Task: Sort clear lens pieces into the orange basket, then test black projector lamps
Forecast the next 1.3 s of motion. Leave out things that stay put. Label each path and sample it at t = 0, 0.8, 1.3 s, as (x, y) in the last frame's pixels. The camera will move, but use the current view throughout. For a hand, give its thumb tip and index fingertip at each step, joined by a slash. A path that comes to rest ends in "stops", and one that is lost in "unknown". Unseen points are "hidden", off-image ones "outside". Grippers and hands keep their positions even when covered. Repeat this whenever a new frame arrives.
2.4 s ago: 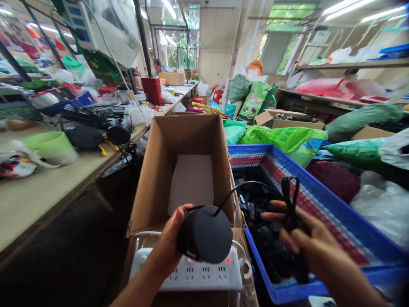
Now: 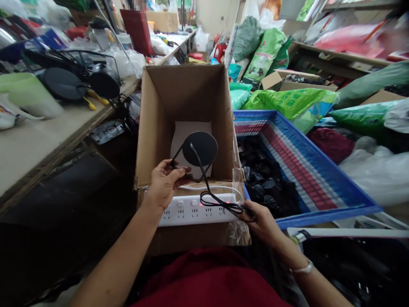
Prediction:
black projector lamp: (199, 150) (185, 159) (185, 166)
left hand: (185, 170)/(176, 165) (172, 180)/(163, 173) (172, 178)/(165, 169)
right hand: (239, 212)/(240, 210) (232, 212)/(226, 214) (224, 213)/(219, 217)

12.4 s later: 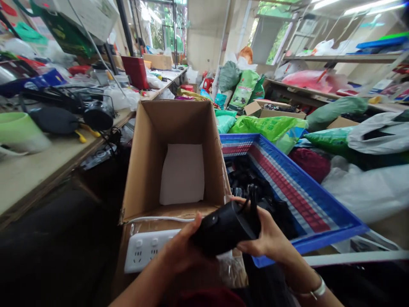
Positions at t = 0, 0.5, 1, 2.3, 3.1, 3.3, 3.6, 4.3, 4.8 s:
black projector lamp: (227, 228) (225, 214) (200, 195) (193, 200) (213, 211) (215, 212) (208, 208) (212, 213) (211, 211)
left hand: (206, 218)/(221, 231) (213, 228)/(208, 226) (185, 215)/(177, 214) (174, 230)/(167, 221) (186, 229)/(184, 219) (186, 229)/(183, 219) (183, 226)/(180, 219) (184, 229)/(180, 223) (186, 228)/(180, 224)
right hand: (240, 244)/(233, 199) (223, 222)/(239, 195) (227, 242)/(229, 242) (220, 246)/(216, 243) (218, 256)/(213, 248) (217, 253)/(213, 250) (218, 253)/(213, 248) (213, 254)/(212, 247) (215, 254)/(213, 245)

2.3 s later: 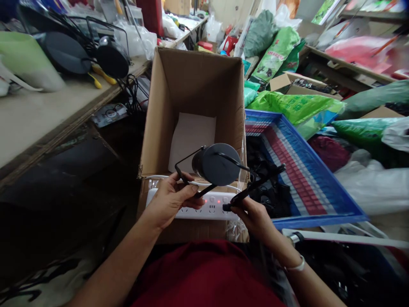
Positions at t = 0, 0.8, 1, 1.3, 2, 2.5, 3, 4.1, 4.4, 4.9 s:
black projector lamp: (216, 165) (234, 178) (235, 179) (228, 175) (232, 180) (231, 178) (232, 180) (235, 190) (240, 194) (244, 206)
left hand: (201, 186)/(191, 179) (211, 187)/(206, 180) (211, 187)/(206, 180) (207, 185)/(201, 180) (210, 187)/(202, 183) (211, 187)/(202, 184) (212, 189)/(203, 187) (211, 211)/(220, 199) (217, 214)/(224, 198) (216, 216)/(237, 187)
right hand: (235, 209)/(231, 206) (230, 216)/(226, 210) (229, 214)/(224, 211) (230, 214)/(226, 210) (226, 214)/(224, 209) (227, 214)/(225, 207) (227, 215)/(226, 209) (251, 211)/(254, 186) (257, 213)/(258, 192) (265, 226)/(253, 202)

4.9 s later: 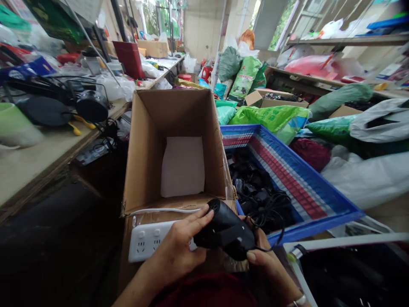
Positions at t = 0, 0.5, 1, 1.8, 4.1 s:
black projector lamp: (227, 230) (245, 241) (249, 225) (250, 220) (245, 221)
left hand: (198, 248)/(214, 212) (237, 286)/(229, 207) (243, 220)/(232, 200) (253, 213)/(238, 200) (255, 221)/(233, 206)
right hand: (250, 250)/(239, 223) (278, 259)/(253, 230) (260, 228)/(242, 239) (252, 237)/(250, 237) (298, 256)/(293, 240)

